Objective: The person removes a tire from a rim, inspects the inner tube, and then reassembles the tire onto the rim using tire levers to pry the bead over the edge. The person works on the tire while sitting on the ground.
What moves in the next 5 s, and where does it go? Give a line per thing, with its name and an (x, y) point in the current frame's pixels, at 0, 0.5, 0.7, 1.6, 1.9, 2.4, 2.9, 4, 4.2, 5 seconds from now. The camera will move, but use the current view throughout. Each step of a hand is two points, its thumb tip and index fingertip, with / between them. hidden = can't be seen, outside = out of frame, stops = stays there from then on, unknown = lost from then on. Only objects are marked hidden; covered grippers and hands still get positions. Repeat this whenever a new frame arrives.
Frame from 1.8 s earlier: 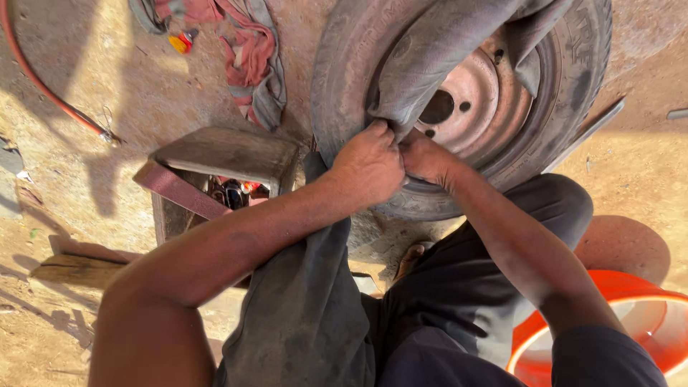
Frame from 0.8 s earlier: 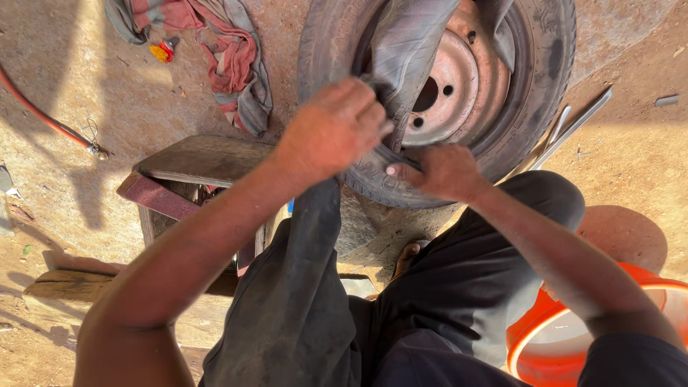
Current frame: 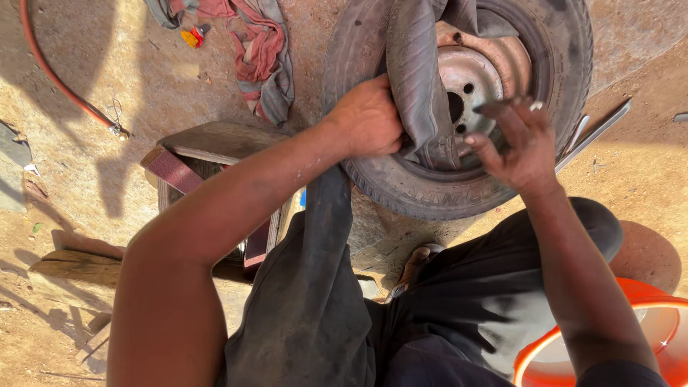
grey tire on metal rim: (457, 95) (457, 88) (450, 102) (450, 88) (450, 89) (449, 90) (453, 92) (458, 88) (454, 86) (444, 89)
dark rubber inner tube: (417, 81) (416, 87) (408, 104) (407, 109) (413, 123) (378, 104) (423, 163) hidden hidden hidden
left hand: (396, 136)/(382, 130) (397, 153)/(378, 149) (393, 172)/(383, 171) (381, 172)/(373, 169) (384, 170)/(377, 167) (387, 168)/(374, 161) (402, 173)/(377, 154) (398, 199)/(371, 164) (398, 201)/(375, 166) (391, 205)/(388, 148)
right hand: (458, 133)/(474, 110) (410, 73)/(423, 40) (406, 107)/(405, 73) (399, 105)/(417, 40) (386, 51)/(414, 12) (382, 119)/(373, 79) (450, 188)/(422, 156) (417, 139)/(397, 111) (398, 135)/(384, 105) (443, 204)/(436, 170)

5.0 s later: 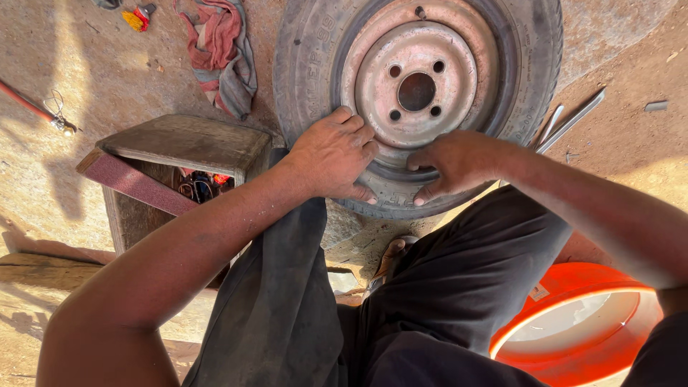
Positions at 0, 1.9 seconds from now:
grey tire on metal rim: (417, 82) (459, 4)
left hand: (365, 208)/(360, 147) (389, 5)/outside
right hand: (419, 203)/(413, 166) (433, 29)/(451, 15)

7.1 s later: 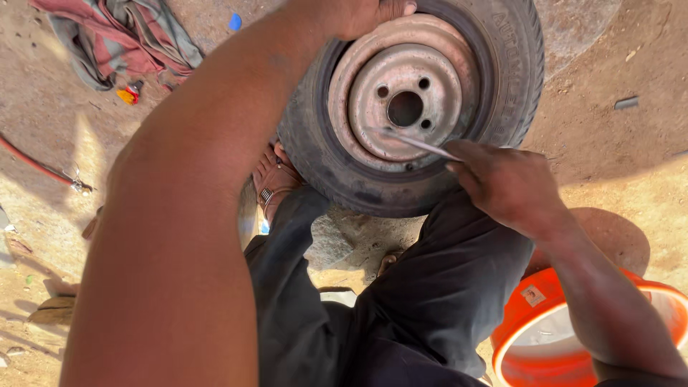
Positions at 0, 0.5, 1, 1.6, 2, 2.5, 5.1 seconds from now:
long steel tire lever: hidden hidden outside outside (390, 6) hidden outside
short steel tire lever: (421, 145) (394, 142) (386, 155) (358, 196) (410, 165) (421, 152) (430, 187)
right hand: (454, 169)/(454, 148) (419, 145)/(414, 139) (408, 166)/(407, 163) (356, 216)/(353, 213) (433, 176)/(438, 168) (439, 149)/(440, 140) (446, 194)/(446, 189)

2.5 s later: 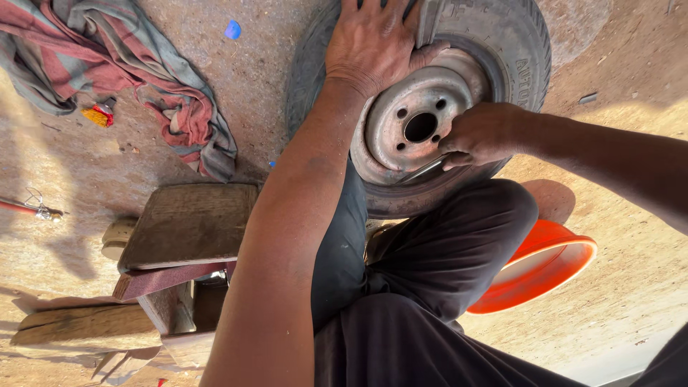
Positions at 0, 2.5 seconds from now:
short steel tire lever: (428, 168) (436, 205)
right hand: (448, 171)/(446, 154) (454, 218)/(450, 206)

